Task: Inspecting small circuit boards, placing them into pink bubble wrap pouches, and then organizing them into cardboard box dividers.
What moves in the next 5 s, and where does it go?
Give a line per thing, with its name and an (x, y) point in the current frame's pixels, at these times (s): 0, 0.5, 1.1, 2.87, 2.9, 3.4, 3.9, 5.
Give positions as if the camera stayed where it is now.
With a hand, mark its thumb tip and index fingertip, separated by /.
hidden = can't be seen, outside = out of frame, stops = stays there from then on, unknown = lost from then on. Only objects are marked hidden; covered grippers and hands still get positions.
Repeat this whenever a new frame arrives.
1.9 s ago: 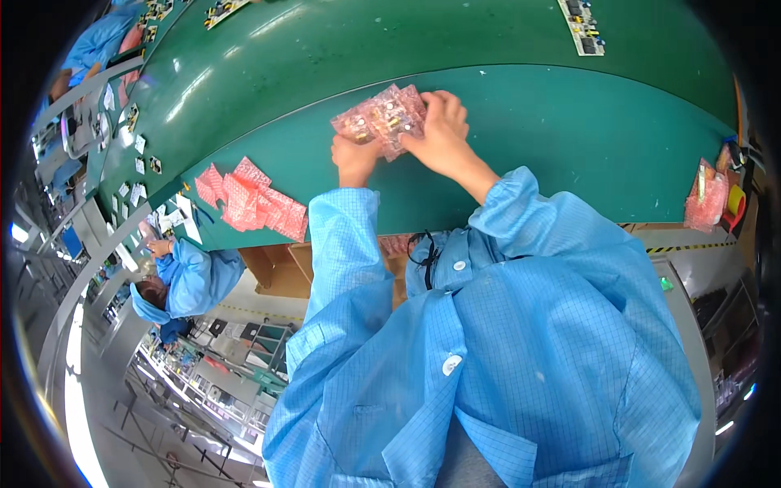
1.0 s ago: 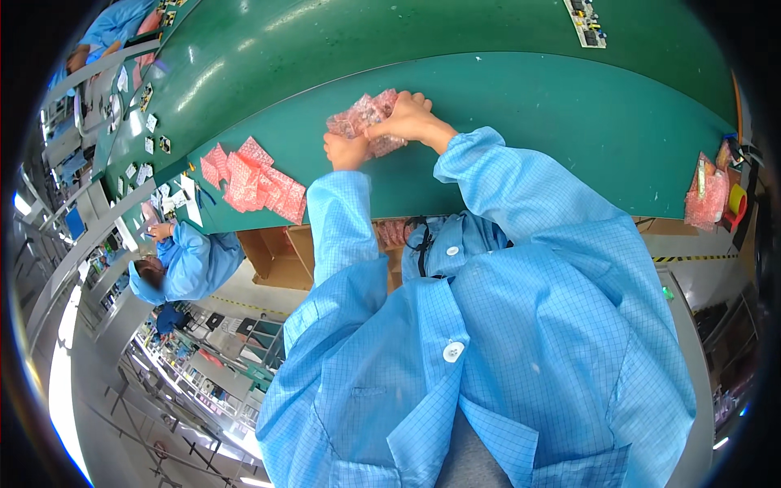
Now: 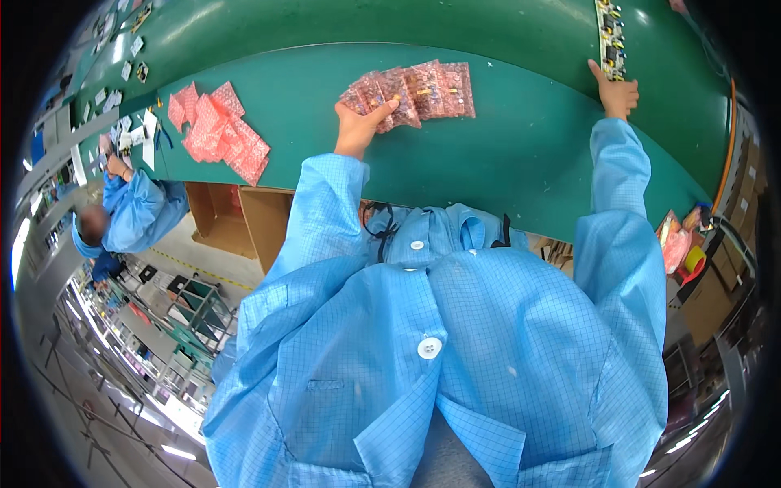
bunch of circuit boards in pink pouches: (409, 94) (412, 92) (413, 88) (307, 209) (305, 212) (313, 209) (317, 206) (345, 221)
long strip of joined circuit boards: (611, 39) (621, 103) (590, 156) (590, 156) (590, 156) (590, 156) (590, 156) (598, 153)
left hand: (395, 104)/(372, 91) (401, 104)/(387, 95) (407, 107)/(398, 98) (304, 218)/(295, 208) (302, 217)/(293, 208) (312, 209)/(299, 198) (338, 215)/(321, 198) (334, 141)/(308, 124)
right hand: (591, 62)/(633, 85) (598, 134)/(625, 140) (440, 91)/(466, 74) (317, 217)/(331, 205) (315, 217)/(329, 204) (321, 219)/(335, 204) (368, 291)/(366, 286) (559, 165)/(610, 184)

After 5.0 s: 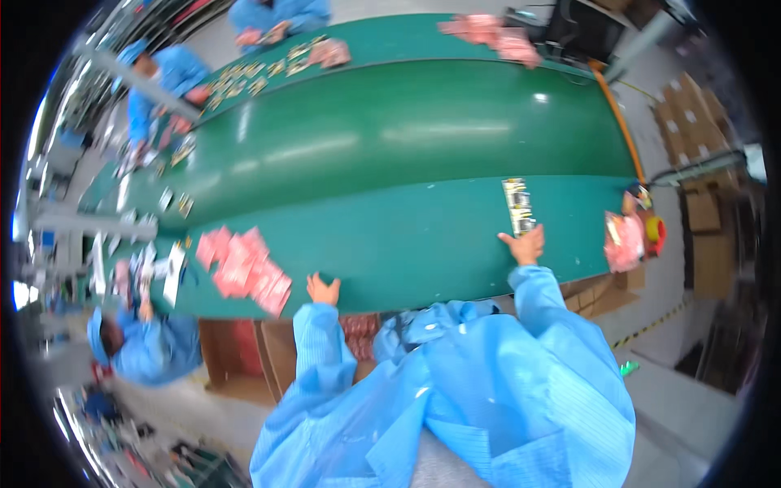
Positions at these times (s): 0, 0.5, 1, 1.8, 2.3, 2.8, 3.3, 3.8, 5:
long strip of joined circuit boards: (520, 209) (417, 263) hidden hidden hidden hidden hidden hidden hidden
small circuit board: hidden hidden (429, 256) (361, 251) (410, 229) (432, 249) (422, 265) (423, 270) (414, 258)
pink bubble wrap pouch: hidden hidden hidden hidden (261, 292) (264, 266) (356, 276) (360, 281) (352, 286)
left hand: (337, 282)/(315, 273) (396, 265)/(403, 233) (393, 260)/(388, 221) (353, 243)/(330, 223) (278, 290)/(268, 291) (284, 273)/(280, 272) (386, 291)/(378, 272) (367, 277)/(361, 279) (384, 289)/(378, 284)
right hand: (500, 236)/(542, 224) (440, 279)/(435, 248) (444, 270)/(438, 235) (388, 255)/(381, 215) (403, 243)/(416, 214) (431, 236)/(442, 234) (434, 266)/(435, 261) (433, 275)/(433, 265) (425, 266)/(428, 254)

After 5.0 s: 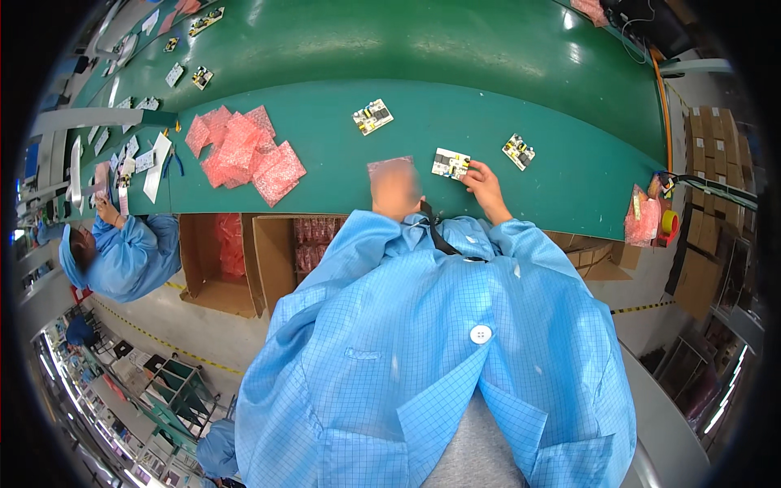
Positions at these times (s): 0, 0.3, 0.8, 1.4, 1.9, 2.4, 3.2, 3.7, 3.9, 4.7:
small circuit board: (451, 163) (435, 166) (426, 172) (427, 167) (413, 166) (363, 169) (344, 173) stops
small circuit board: (372, 116) (372, 116) (372, 116) (372, 116) (372, 116) (372, 116) (451, 161) (466, 172) (465, 175) (462, 153)
pink bubble wrap pouch: (392, 174) (391, 172) (397, 176) (410, 170) (406, 167) (353, 165) (342, 165) stops
pink bubble wrap pouch: hidden hidden hidden hidden hidden (275, 172) (275, 174) (363, 120) (420, 138) (423, 150)
left hand: (412, 190)/(407, 182) (405, 176)/(402, 171) (407, 179)/(404, 177) (419, 181)/(417, 176) (397, 160)/(377, 152) (362, 165)/(366, 156) (296, 175)/(289, 174) (379, 138)/(381, 131) (415, 161)/(418, 156) (436, 157)/(434, 151)
right hand: (462, 176)/(466, 164) (446, 178)/(449, 162) (441, 181)/(441, 164) (440, 179)/(443, 165) (429, 174)/(430, 163) (391, 164)/(386, 152) (442, 163)/(460, 147) (481, 167)/(478, 166) (480, 176)/(479, 173) (473, 164)/(474, 155)

